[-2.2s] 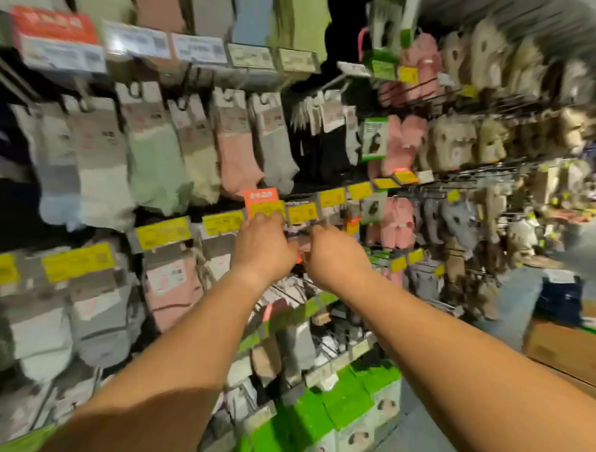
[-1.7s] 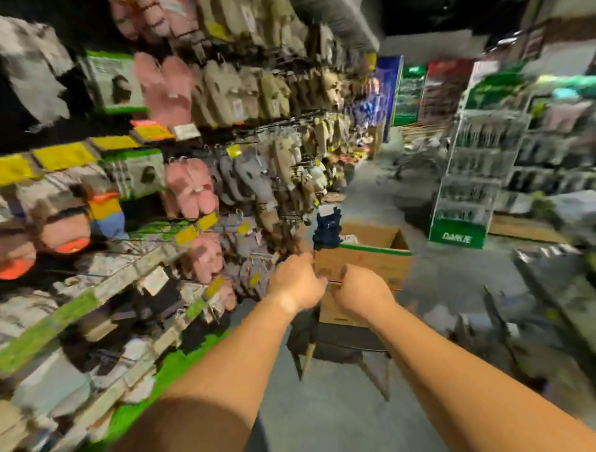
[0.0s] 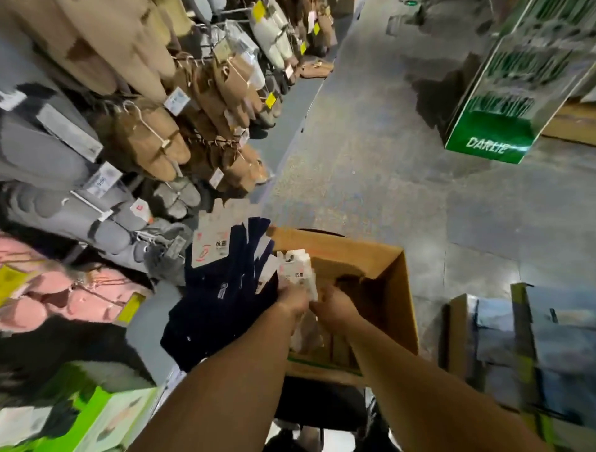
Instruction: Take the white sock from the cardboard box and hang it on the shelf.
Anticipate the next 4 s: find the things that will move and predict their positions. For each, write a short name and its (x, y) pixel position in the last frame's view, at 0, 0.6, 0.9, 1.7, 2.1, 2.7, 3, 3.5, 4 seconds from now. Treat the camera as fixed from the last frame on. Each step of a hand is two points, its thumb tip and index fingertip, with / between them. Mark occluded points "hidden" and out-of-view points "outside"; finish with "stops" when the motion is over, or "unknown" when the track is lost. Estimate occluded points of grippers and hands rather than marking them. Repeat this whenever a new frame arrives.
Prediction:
bundle of white socks: (300, 294) (303, 300) (302, 298) (301, 291) (317, 265) outside hidden hidden hidden
left hand: (305, 284)/(299, 286) (306, 295)/(305, 287) (309, 289)/(307, 277) (306, 271)/(298, 262) (321, 233)/(314, 234) unknown
right hand: (308, 295)/(312, 289) (298, 295)/(309, 285) (310, 294)/(314, 281) (301, 268)/(304, 268) (317, 244)/(315, 233) unknown

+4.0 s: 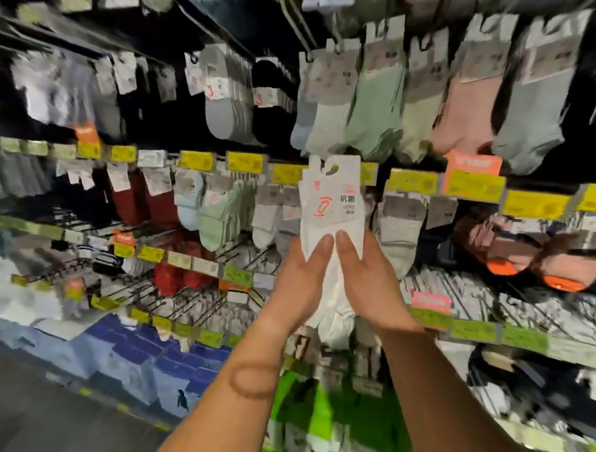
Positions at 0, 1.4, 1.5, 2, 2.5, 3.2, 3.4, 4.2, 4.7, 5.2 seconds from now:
bundle of white socks: (332, 247) (262, 144) (262, 143) (263, 141) (254, 139) (266, 144) (264, 143) (264, 135) (273, 135) (272, 133)
white socks with card tag: hidden (325, 96) (327, 95) (335, 106) (310, 87) hidden hidden hidden hidden hidden
white socks with card tag: hidden hidden hidden hidden (283, 150) (320, 95) (324, 99) (318, 77) hidden hidden
white socks with card tag: hidden hidden hidden hidden hidden hidden hidden (294, 145) (326, 92) (333, 105)
left hand: (330, 238)/(329, 228) (262, 126)/(264, 130) (261, 126)/(264, 130) (263, 124)/(266, 128) (271, 126)/(274, 129) (265, 127)/(268, 123) (262, 126)/(266, 121) (268, 115)/(276, 113) (265, 111)/(272, 112) (263, 108)/(272, 107)
right hand: (341, 234)/(342, 220) (335, 56)/(328, 74) (337, 56)/(333, 74) (344, 80)/(357, 90) (285, 137)/(293, 146) (329, 67)/(337, 78) (334, 75)/(343, 87) (307, 124)/(311, 136) (336, 54)/(338, 66) (344, 77)/(351, 89)

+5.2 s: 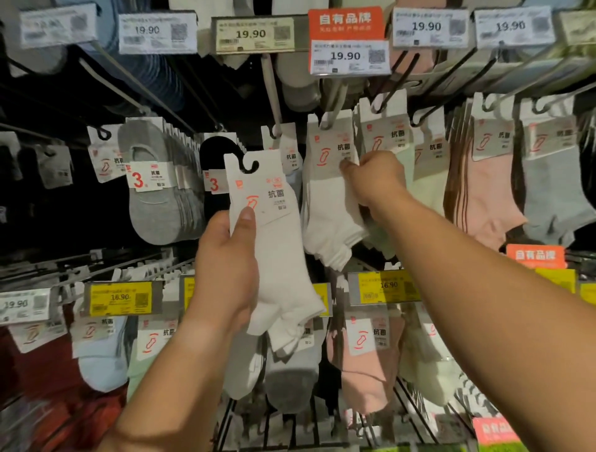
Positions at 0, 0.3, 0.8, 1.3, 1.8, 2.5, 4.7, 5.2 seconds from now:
bundle of white socks: (274, 252) (303, 240) (345, 185) (329, 189) (329, 194) (332, 182) stops
white socks with card tag: (332, 191) (337, 158) hidden hidden hidden hidden hidden hidden
left hand: (246, 209)/(260, 206) (283, 196)/(297, 201) (340, 123)/(338, 158) (327, 163)/(312, 178) (324, 239)/(309, 231) outside unknown
right hand: (344, 157)/(350, 170) (328, 178)/(324, 200) (355, 120)/(344, 149) (339, 159)/(345, 176) (340, 226)/(359, 233) outside unknown

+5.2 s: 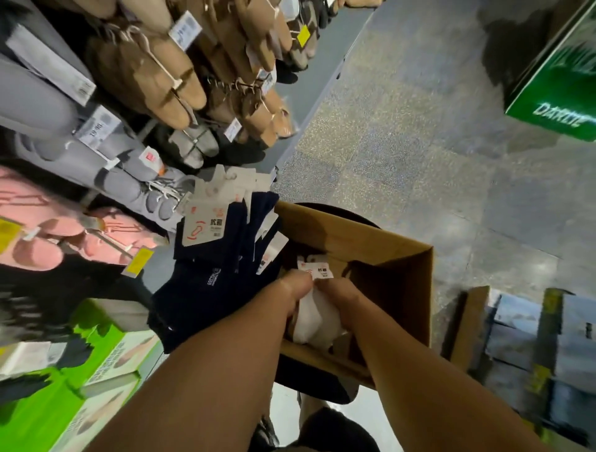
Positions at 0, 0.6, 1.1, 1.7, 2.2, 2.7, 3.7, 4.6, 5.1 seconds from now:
bundle of white socks: (316, 303) (240, 307) hidden hidden hidden hidden hidden hidden hidden
left hand: (309, 280)/(319, 284) (204, 285)/(221, 264) unknown
right hand: (317, 283)/(312, 289) (234, 280)/(276, 266) unknown

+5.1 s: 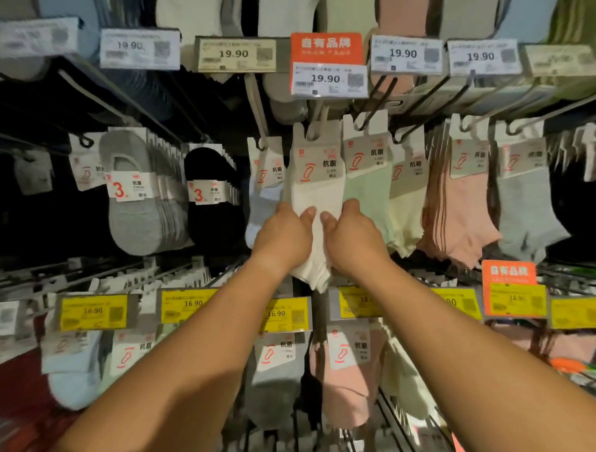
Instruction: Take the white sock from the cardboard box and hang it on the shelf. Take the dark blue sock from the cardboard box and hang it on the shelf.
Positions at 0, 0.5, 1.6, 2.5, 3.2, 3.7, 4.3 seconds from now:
left hand: (311, 203)/(291, 213) (312, 232)/(279, 208) unknown
right hand: (326, 208)/(341, 214) (326, 230)/(352, 230) unknown

